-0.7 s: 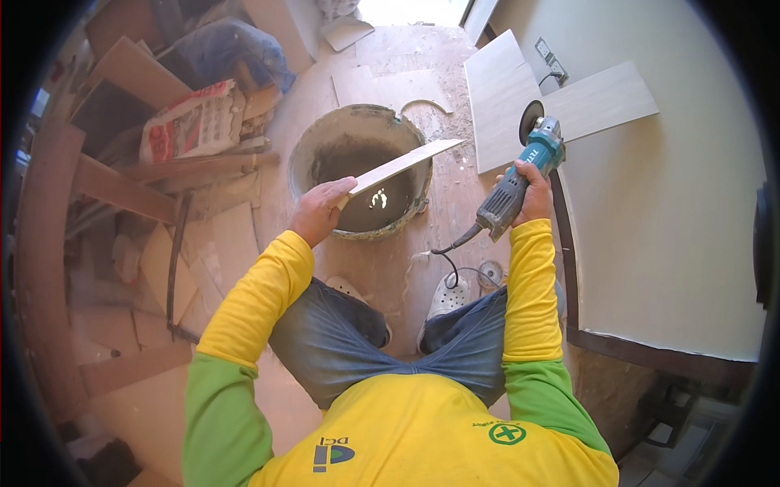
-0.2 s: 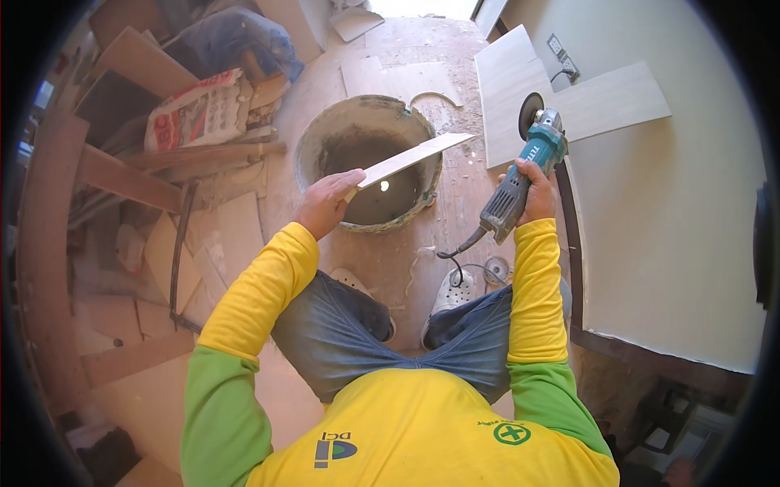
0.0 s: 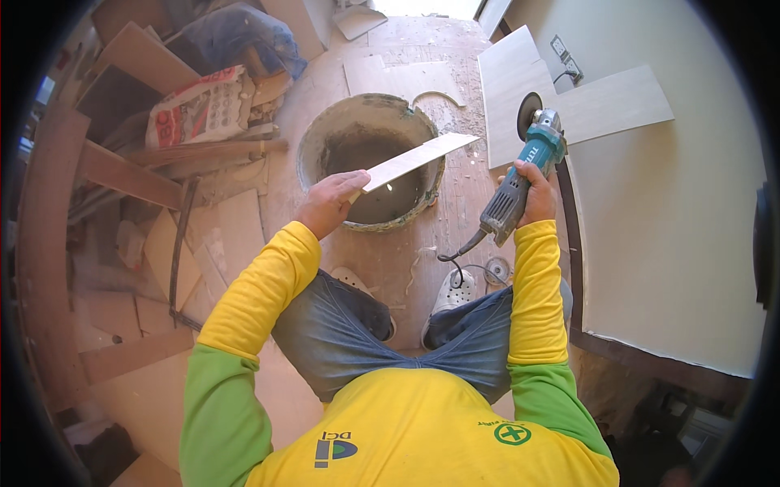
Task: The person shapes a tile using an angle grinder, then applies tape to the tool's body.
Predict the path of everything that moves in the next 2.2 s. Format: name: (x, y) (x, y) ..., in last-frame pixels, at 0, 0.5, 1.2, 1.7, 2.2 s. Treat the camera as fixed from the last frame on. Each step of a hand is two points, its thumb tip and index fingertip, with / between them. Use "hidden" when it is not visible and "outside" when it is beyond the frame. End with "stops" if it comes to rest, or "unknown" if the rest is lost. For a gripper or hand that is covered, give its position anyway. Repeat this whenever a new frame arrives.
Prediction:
narrow cream tile strip: (412, 159) (416, 177) (419, 177) (416, 156) (415, 158)
teal and grey angle grinder: (525, 169) (531, 171) (529, 172) (503, 183) (479, 209)
left hand: (345, 187)/(368, 173) (358, 210)/(372, 199) (357, 214)/(374, 207) (353, 187)/(374, 170) (353, 190)/(374, 174)
right hand: (521, 160)/(523, 161) (527, 160)/(529, 161) (523, 162)/(529, 161) (489, 190)/(502, 182) (466, 220)/(486, 201)

